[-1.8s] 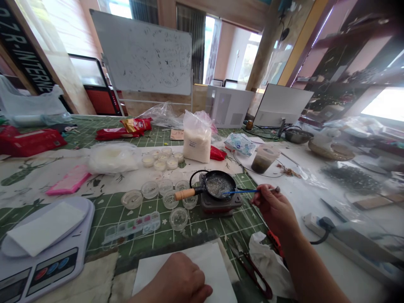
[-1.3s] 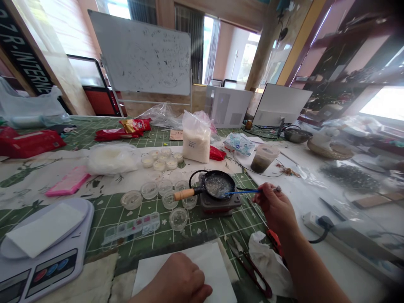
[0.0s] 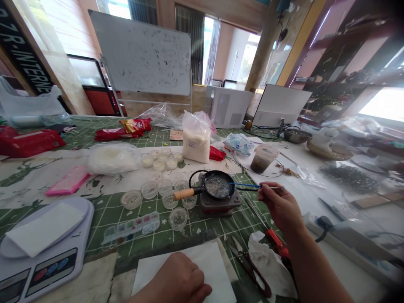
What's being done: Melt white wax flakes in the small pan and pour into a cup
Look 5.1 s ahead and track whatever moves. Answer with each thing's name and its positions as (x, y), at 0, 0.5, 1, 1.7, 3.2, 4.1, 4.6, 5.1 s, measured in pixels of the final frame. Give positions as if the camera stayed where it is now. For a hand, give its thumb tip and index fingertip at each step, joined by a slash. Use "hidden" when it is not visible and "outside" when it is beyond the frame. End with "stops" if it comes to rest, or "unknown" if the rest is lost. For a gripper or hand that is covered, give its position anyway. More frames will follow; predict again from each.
blue-handled stirring spoon: (255, 186) (249, 187) (265, 184) (259, 190) (238, 193) (238, 197) (242, 188) (230, 197)
right hand: (261, 186)/(261, 185) (260, 188)/(258, 185) (271, 183)/(269, 182) (264, 191)/(261, 189) (244, 199)/(238, 192) (245, 197)/(239, 192) (243, 196)/(238, 189) (241, 201)/(235, 193)

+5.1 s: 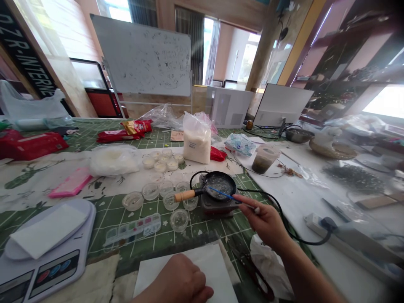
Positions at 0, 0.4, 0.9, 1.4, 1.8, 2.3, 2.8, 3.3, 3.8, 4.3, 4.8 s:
blue-handled stirring spoon: (232, 199) (241, 190) (232, 195) (239, 202) (245, 195) (243, 192) (244, 194) (233, 198) (228, 199) (243, 194) (250, 191)
right hand: (243, 203)/(236, 194) (241, 202)/(236, 192) (241, 205)/(234, 194) (250, 204)/(242, 197) (251, 203)/(243, 196) (248, 202)/(241, 194) (244, 201)/(238, 193) (241, 204)/(235, 193) (238, 205)/(232, 194) (247, 201)/(241, 193) (253, 199)/(247, 194)

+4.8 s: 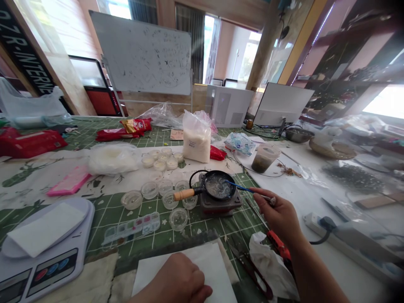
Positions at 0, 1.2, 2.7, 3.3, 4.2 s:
blue-handled stirring spoon: (249, 190) (243, 190) (240, 190) (249, 191) (250, 193)
right hand: (252, 198)/(247, 193) (245, 199)/(241, 193) (243, 200)/(237, 190) (253, 198)/(246, 194) (258, 196)/(252, 196)

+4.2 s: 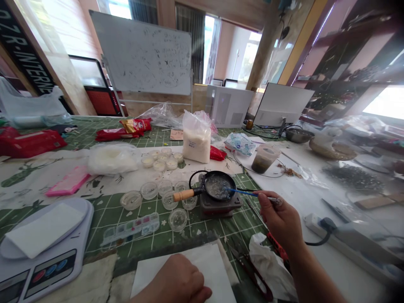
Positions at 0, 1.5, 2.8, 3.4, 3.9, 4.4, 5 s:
blue-handled stirring spoon: (251, 194) (244, 191) (246, 194) (243, 191) (243, 195) (246, 201) (247, 205)
right hand: (258, 197)/(252, 197) (245, 198)/(239, 191) (253, 196)/(246, 195) (248, 196)/(242, 191) (249, 197)/(242, 195) (257, 198)/(250, 199) (257, 204)/(251, 203)

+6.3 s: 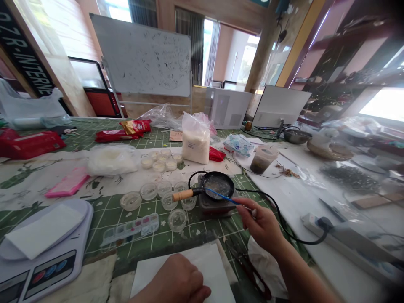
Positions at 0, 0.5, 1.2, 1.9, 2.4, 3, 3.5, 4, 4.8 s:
blue-handled stirring spoon: (230, 200) (247, 194) (239, 201) (240, 198) (245, 190) (249, 191) (237, 197) (247, 191) (251, 191)
right hand: (243, 204)/(236, 199) (250, 196)/(246, 198) (248, 198)/(243, 202) (246, 199)/(241, 193) (246, 196)/(241, 190) (249, 194)/(244, 190) (246, 198)/(241, 194) (250, 194)/(246, 191) (260, 185)/(257, 190)

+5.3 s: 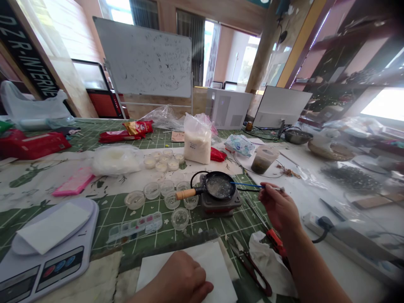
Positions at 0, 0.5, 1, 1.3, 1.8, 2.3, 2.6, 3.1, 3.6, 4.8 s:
blue-handled stirring spoon: (256, 187) (262, 185) (252, 187) (249, 188) (227, 196) (234, 193) (238, 198) (244, 199) (248, 199) (231, 197)
right hand: (264, 185)/(262, 184) (268, 185)/(266, 183) (255, 190)/(250, 187) (250, 193)/(244, 189) (240, 200)/(233, 192) (241, 201)/(235, 191) (247, 202)/(239, 194) (252, 200)/(243, 196) (256, 197)/(249, 195) (243, 201)/(236, 194)

